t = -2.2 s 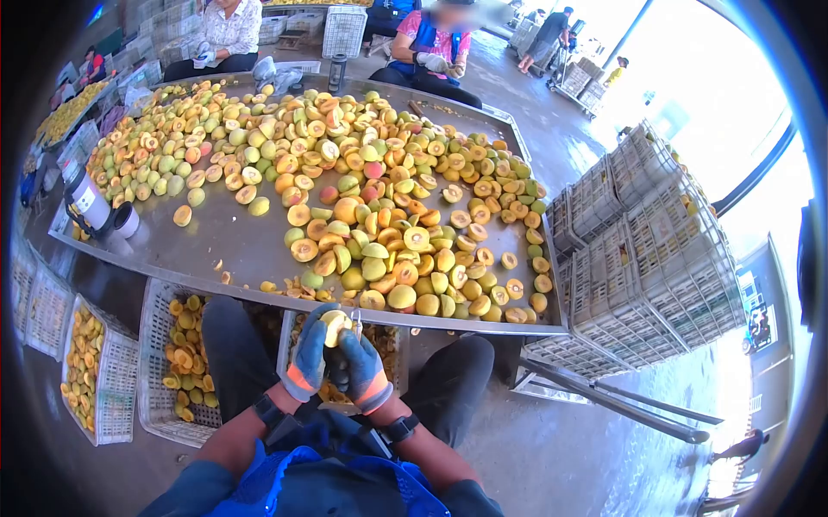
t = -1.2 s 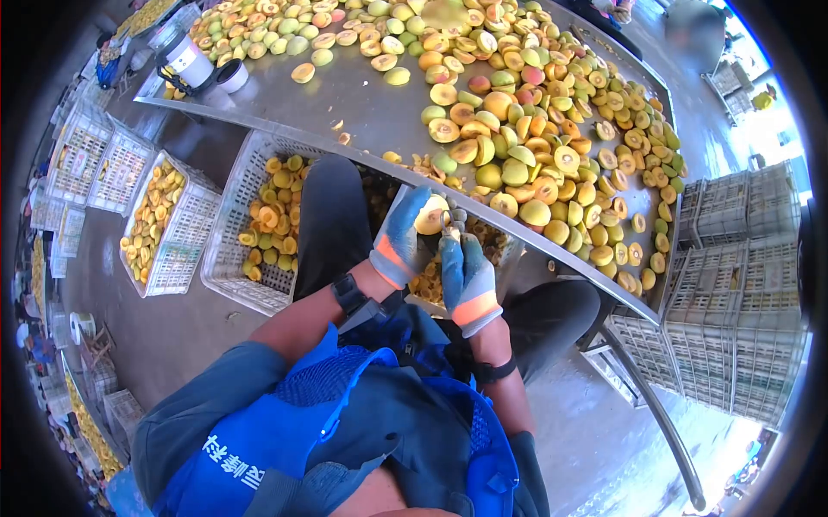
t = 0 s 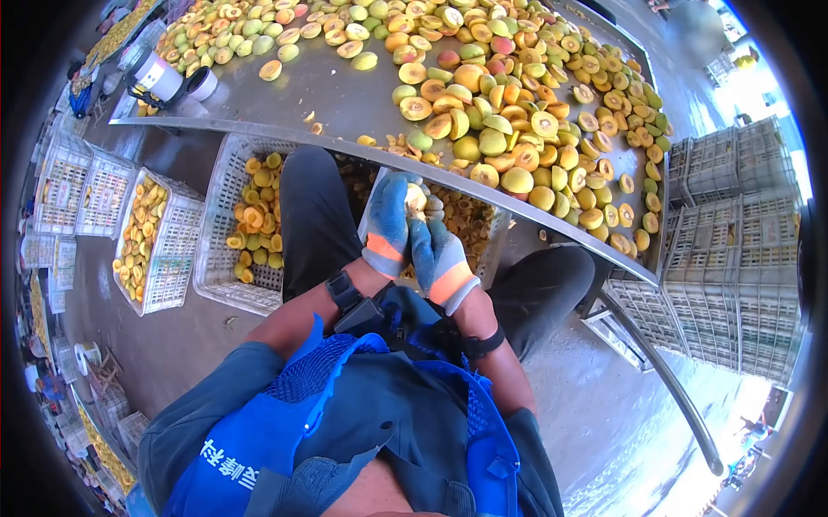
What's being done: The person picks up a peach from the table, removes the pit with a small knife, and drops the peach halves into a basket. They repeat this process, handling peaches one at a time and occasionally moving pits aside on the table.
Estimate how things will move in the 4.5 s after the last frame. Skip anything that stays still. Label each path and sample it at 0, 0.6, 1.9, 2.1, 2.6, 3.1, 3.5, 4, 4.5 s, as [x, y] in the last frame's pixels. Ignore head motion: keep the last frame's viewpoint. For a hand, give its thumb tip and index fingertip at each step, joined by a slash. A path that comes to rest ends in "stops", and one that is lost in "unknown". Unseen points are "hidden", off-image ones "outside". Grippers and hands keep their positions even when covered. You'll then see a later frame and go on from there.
small pitting knife: [419, 213] [409, 226] [418, 250] [417, 253] [423, 237] [423, 249] [442, 235] [424, 181] [421, 198]
yellow peach half: [414, 199] [407, 211] [416, 223] [418, 228] [397, 207] hidden hidden hidden hidden
yellow peach half: [415, 107] [415, 107] [415, 107] [415, 107] [415, 107] [415, 107] [420, 112] [410, 175] [413, 186]
left hand: [399, 181]/[415, 183] [397, 180]/[413, 196] [404, 191]/[425, 215] [411, 195]/[429, 223] [387, 167]/[403, 183] [396, 118]/[385, 107] [425, 113]/[410, 100] [396, 161]/[410, 150] [401, 171]/[415, 170]
right hand: [413, 226]/[412, 226] [407, 232]/[407, 232] [423, 239]/[416, 270] [422, 241]/[416, 271] [421, 245]/[415, 257] [421, 257]/[429, 259] [438, 245]/[440, 249] [425, 195]/[425, 193] [415, 211]/[420, 213]

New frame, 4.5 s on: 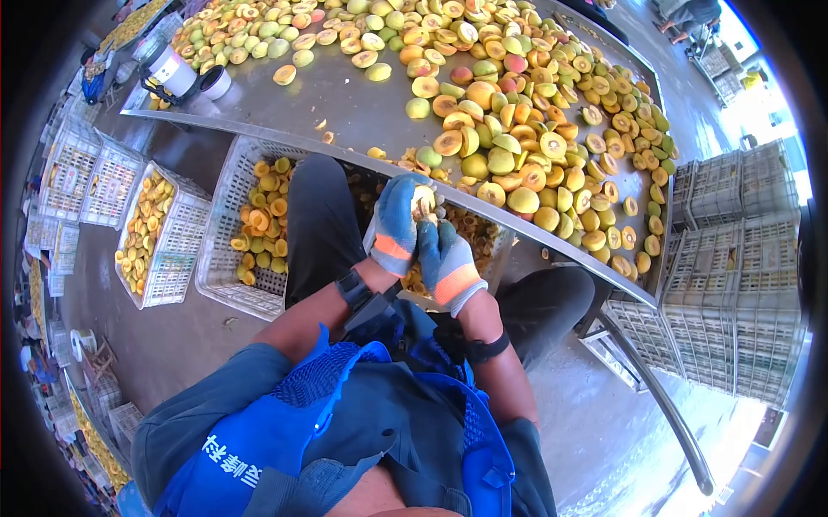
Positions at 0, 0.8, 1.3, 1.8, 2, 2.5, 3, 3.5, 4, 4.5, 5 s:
small pitting knife: [428, 215] [419, 235] [426, 251] [431, 250] [429, 223] [462, 242] [471, 246] [449, 199] [444, 209] [435, 215] [427, 216]
yellow peach half: [422, 203] [420, 216] [427, 222] [306, 174] [352, 183] [290, 166] hidden hidden hidden hidden hidden
yellow peach half: [448, 142] [448, 142] [448, 142] [448, 142] [448, 142] [448, 142] [455, 146] [438, 185] [438, 197] [431, 203] [425, 206]
left hand: [411, 187]/[424, 187] [409, 186]/[423, 198] [416, 186]/[433, 204] [295, 156]/[307, 151] [357, 180]/[360, 163] [304, 159]/[300, 150] [463, 155]/[453, 135] [425, 163]/[435, 164] [440, 194]/[442, 176] [425, 197]/[433, 184] [425, 196]/[428, 190]
right hand: [422, 228]/[427, 229] [424, 236]/[416, 264] [435, 242]/[426, 270] [430, 261]/[435, 268] [405, 237]/[422, 221] [444, 253]/[452, 252] [454, 257]/[461, 255] [448, 216]/[450, 215] [441, 223]/[443, 228] [429, 228]/[424, 230] [424, 227]/[422, 232]

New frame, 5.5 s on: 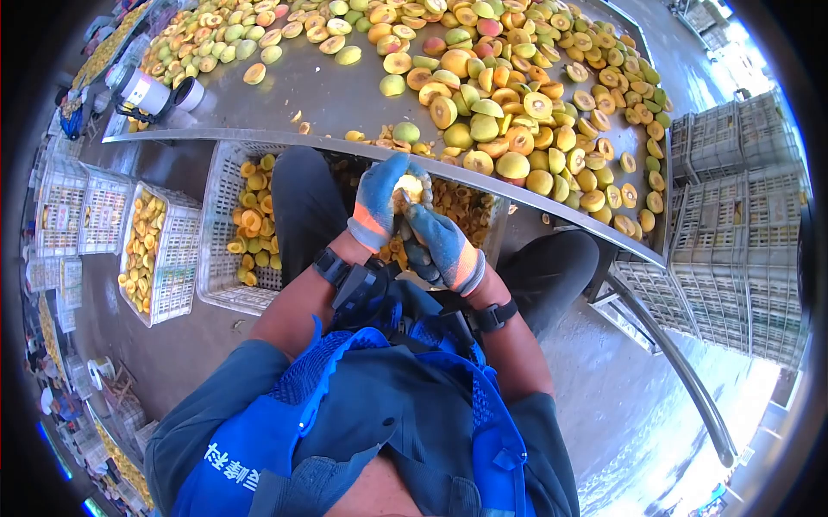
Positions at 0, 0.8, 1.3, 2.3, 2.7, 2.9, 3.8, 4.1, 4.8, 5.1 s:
small pitting knife: [406, 207] [401, 225] [411, 239] [417, 235] [434, 232] [445, 223] [418, 179] [409, 183] stops
yellow peach half: [408, 190] [406, 207] [413, 211] hidden hidden hidden hidden hidden hidden hidden
yellow peach half: [442, 111] [442, 111] [442, 111] [442, 111] [447, 111] [435, 119] [405, 173] [400, 177] [410, 175] [407, 174]
left hand: [402, 159]/[419, 177] [387, 163]/[409, 190] [406, 173]/[420, 198] [273, 138]/[267, 134] [450, 119]/[444, 94] [443, 120]/[430, 100] [397, 167]/[407, 152] [386, 171]/[399, 160] stops
right hand: [416, 210]/[406, 240] [409, 225]/[404, 255] [420, 227]/[411, 254] [414, 240]/[423, 248] [433, 247]/[439, 251] [443, 235]/[442, 239] [412, 193]/[412, 193] [406, 198]/[413, 200] [408, 199]/[407, 202] [411, 203]/[410, 208]

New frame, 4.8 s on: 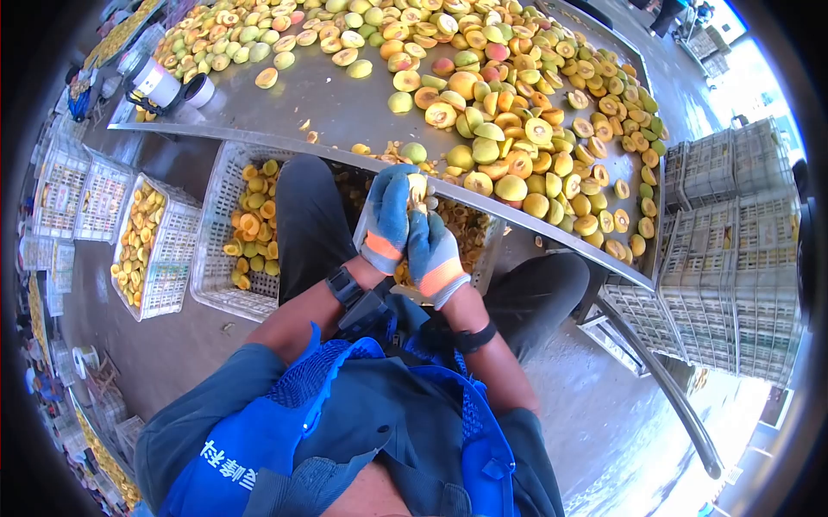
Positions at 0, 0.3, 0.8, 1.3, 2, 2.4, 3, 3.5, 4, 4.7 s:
small pitting knife: [418, 204] [417, 203] [412, 206] [411, 210] [404, 212] [394, 214] [404, 210] [415, 231] [398, 223] [385, 233]
yellow peach half: [415, 191] [413, 190] [405, 195] [408, 197] [401, 198] [390, 199] [393, 202] [391, 210] [384, 214] [379, 226]
left hand: [400, 181]/[413, 174] [398, 184]/[408, 173] [389, 186]/[405, 177] [391, 187]/[406, 181] [387, 189]/[402, 187] [379, 188]/[392, 189] [377, 186]/[397, 181] [366, 188]/[398, 184] [353, 182]/[393, 188] [367, 202]/[388, 208]
right hand: [411, 215]/[409, 217] [415, 218]/[413, 223] [407, 218]/[404, 222] [410, 219]/[398, 224] [399, 219]/[392, 222] [389, 218]/[390, 214] [405, 213]/[395, 232] [427, 223]/[410, 244] [401, 237]/[399, 241] [385, 246]/[393, 247]

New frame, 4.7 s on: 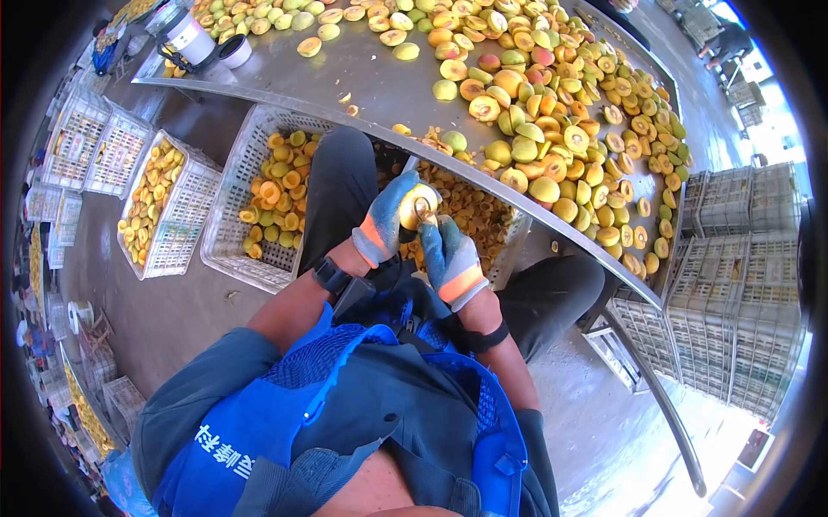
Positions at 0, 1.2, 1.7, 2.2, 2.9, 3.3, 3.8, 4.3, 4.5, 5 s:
small pitting knife: [426, 215] [416, 216] [426, 220] [420, 233] [431, 244] [432, 250] [453, 222] [454, 225] [474, 225] [468, 165]
yellow peach half: [418, 207] [414, 207] [420, 212] [422, 216] [434, 220] [435, 224] [342, 157] hidden hidden hidden
yellow peach half: [484, 109] [484, 109] [484, 109] [484, 109] [484, 109] [484, 109] [484, 109] [484, 109] [486, 108] [443, 148]
left hand: [409, 181]/[428, 191] [407, 174]/[425, 189] [412, 172]/[432, 189] [415, 179]/[432, 202] [431, 190]/[443, 209] [440, 194]/[445, 218] [359, 149]/[364, 141] [475, 106]/[469, 83] [491, 108]/[482, 86] [436, 136]/[449, 128]
right hand: [426, 227]/[431, 230] [417, 227]/[412, 234] [434, 224]/[418, 256] [422, 232]/[414, 261] [438, 232]/[429, 260] [438, 237]/[429, 266] [458, 232]/[447, 252] [453, 238]/[446, 244] [473, 234]/[464, 241] [467, 182]/[464, 169]

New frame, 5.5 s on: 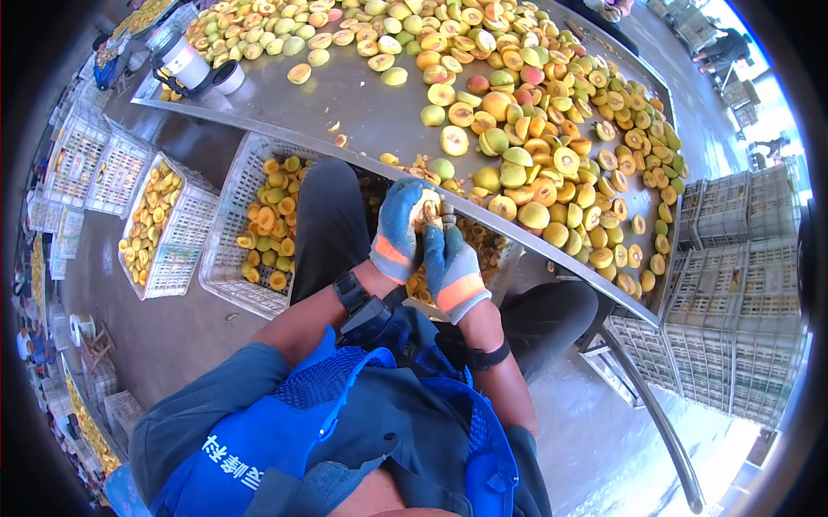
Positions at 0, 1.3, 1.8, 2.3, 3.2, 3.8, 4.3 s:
small pitting knife: [432, 216] [430, 264] [426, 269] [449, 250] [445, 213] [439, 229] [437, 240]
yellow peach half: [426, 207] [435, 236] [275, 163] hidden hidden hidden hidden
yellow peach half: [454, 140] [454, 140] [454, 140] [465, 141] [437, 205] [441, 216] [443, 223]
left hand: [418, 196]/[430, 190] [430, 201]/[446, 227] [297, 150]/[287, 141] [468, 147]/[450, 132] [446, 196]/[446, 191] [425, 177]/[441, 196] [435, 184]/[448, 204]
right hand: [430, 229]/[436, 223] [439, 250]/[428, 277] [425, 274]/[429, 287] [447, 260]/[444, 265] [442, 224]/[440, 225] [443, 231]/[430, 257] [440, 240]/[431, 267]

